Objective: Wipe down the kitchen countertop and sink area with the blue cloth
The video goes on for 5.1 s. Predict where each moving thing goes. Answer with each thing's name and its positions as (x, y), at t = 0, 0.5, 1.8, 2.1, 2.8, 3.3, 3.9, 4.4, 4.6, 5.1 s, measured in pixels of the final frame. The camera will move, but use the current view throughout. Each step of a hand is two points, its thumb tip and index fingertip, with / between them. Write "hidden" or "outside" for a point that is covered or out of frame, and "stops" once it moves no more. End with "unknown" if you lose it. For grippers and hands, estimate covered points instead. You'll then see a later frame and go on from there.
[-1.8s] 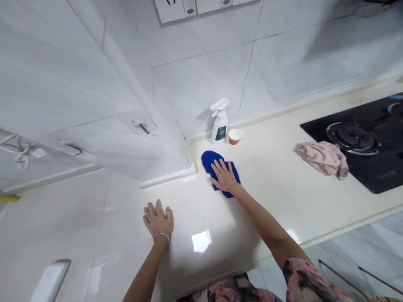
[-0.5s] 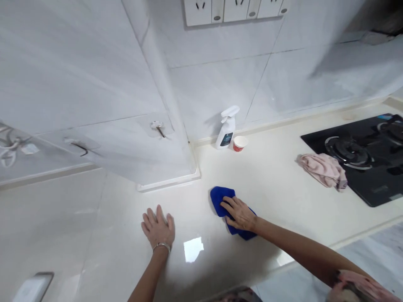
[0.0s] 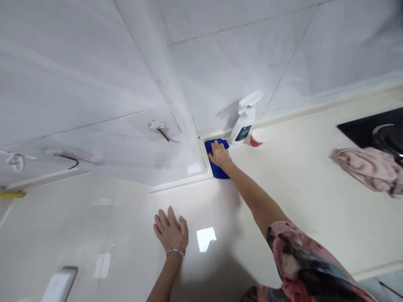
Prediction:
blue cloth: (218, 158) (227, 176) (226, 210) (225, 210) (169, 213) (228, 216) (167, 223) (189, 276) (191, 280) (177, 263)
left hand: (178, 216)/(168, 207) (177, 215)/(167, 206) (180, 215)/(169, 206) (167, 210)/(162, 200) (142, 213)/(132, 205) (140, 213)/(132, 205) (141, 214)/(133, 205) (142, 224)/(137, 213) (140, 240)/(139, 226) outside
right hand: (210, 153)/(211, 144) (218, 175)/(214, 163) (218, 208)/(217, 190) (217, 207)/(217, 190) (157, 215)/(161, 195) (220, 209)/(224, 194) (158, 232)/(159, 209) (184, 280)/(174, 258) (182, 278)/(171, 259) (168, 268)/(159, 250)

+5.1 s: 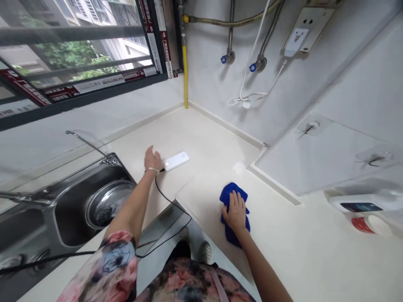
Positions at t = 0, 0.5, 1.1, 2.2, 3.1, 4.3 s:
blue cloth: (235, 211) (202, 185) (233, 149) (185, 143) (229, 168) (135, 160)
left hand: (156, 152)/(152, 147) (146, 158)/(140, 154) (147, 161)/(140, 157) (148, 162)/(140, 157) (141, 166)/(124, 168) (136, 172)/(127, 171)
right hand: (227, 207)/(230, 193) (196, 186)/(196, 173) (227, 143)/(234, 139) (180, 145)/(176, 139) (221, 162)/(226, 156) (132, 165)/(122, 162)

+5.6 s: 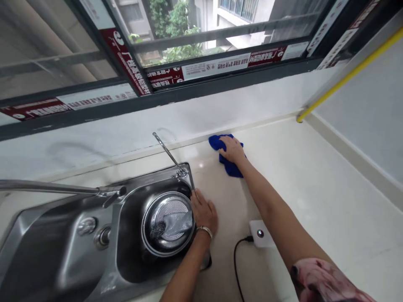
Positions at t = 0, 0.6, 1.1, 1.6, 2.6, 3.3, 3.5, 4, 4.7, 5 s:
blue cloth: (228, 154) (193, 162) (193, 163) (213, 158) (200, 160) (212, 158) (198, 166) (229, 180) (202, 168) (201, 171)
right hand: (221, 149)/(219, 138) (184, 161)/(182, 150) (188, 159)/(183, 149) (207, 154)/(205, 143) (194, 156)/(190, 147) (204, 153)/(205, 142) (193, 165)/(188, 156) (225, 182)/(211, 178) (193, 167)/(188, 155) (193, 170)/(186, 163)

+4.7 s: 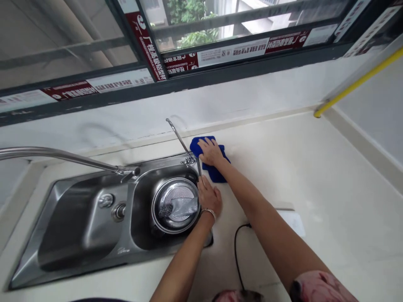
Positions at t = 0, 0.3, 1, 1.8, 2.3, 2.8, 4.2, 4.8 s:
blue cloth: (210, 157) (209, 160) (211, 174) (267, 171) (221, 156) (300, 156) (305, 136) (238, 146)
left hand: (213, 188)/(203, 177) (214, 188)/(203, 177) (216, 189)/(205, 179) (217, 174)/(200, 166) (214, 175)/(200, 167) (213, 171)/(199, 164) stops
right hand: (201, 155)/(198, 144) (201, 158)/(195, 151) (204, 176)/(197, 174) (255, 165)/(257, 152) (214, 152)/(209, 144) (292, 145)/(296, 137) (296, 125)/(304, 122) (229, 143)/(226, 135)

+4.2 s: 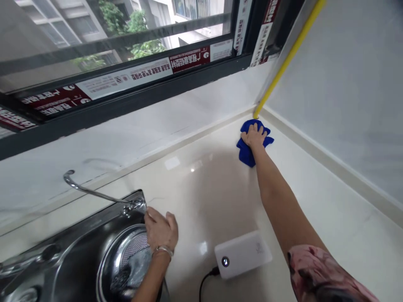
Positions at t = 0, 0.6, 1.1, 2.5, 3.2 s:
blue cloth: (253, 141) (191, 171) (215, 139) (179, 160) (207, 168)
right hand: (243, 133)/(249, 127) (180, 171)/(176, 162) (217, 124)/(221, 122) (172, 164)/(166, 155) (200, 171)/(196, 161)

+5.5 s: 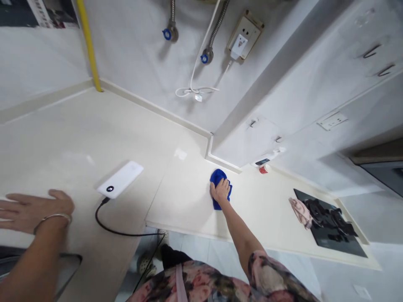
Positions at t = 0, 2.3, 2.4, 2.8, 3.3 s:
blue cloth: (220, 187) (200, 146) (199, 147) (190, 173) (197, 204)
right hand: (213, 184)/(223, 179) (196, 143)/(201, 138) (195, 144)/(200, 139) (185, 175)/(188, 166) (201, 219)/(205, 203)

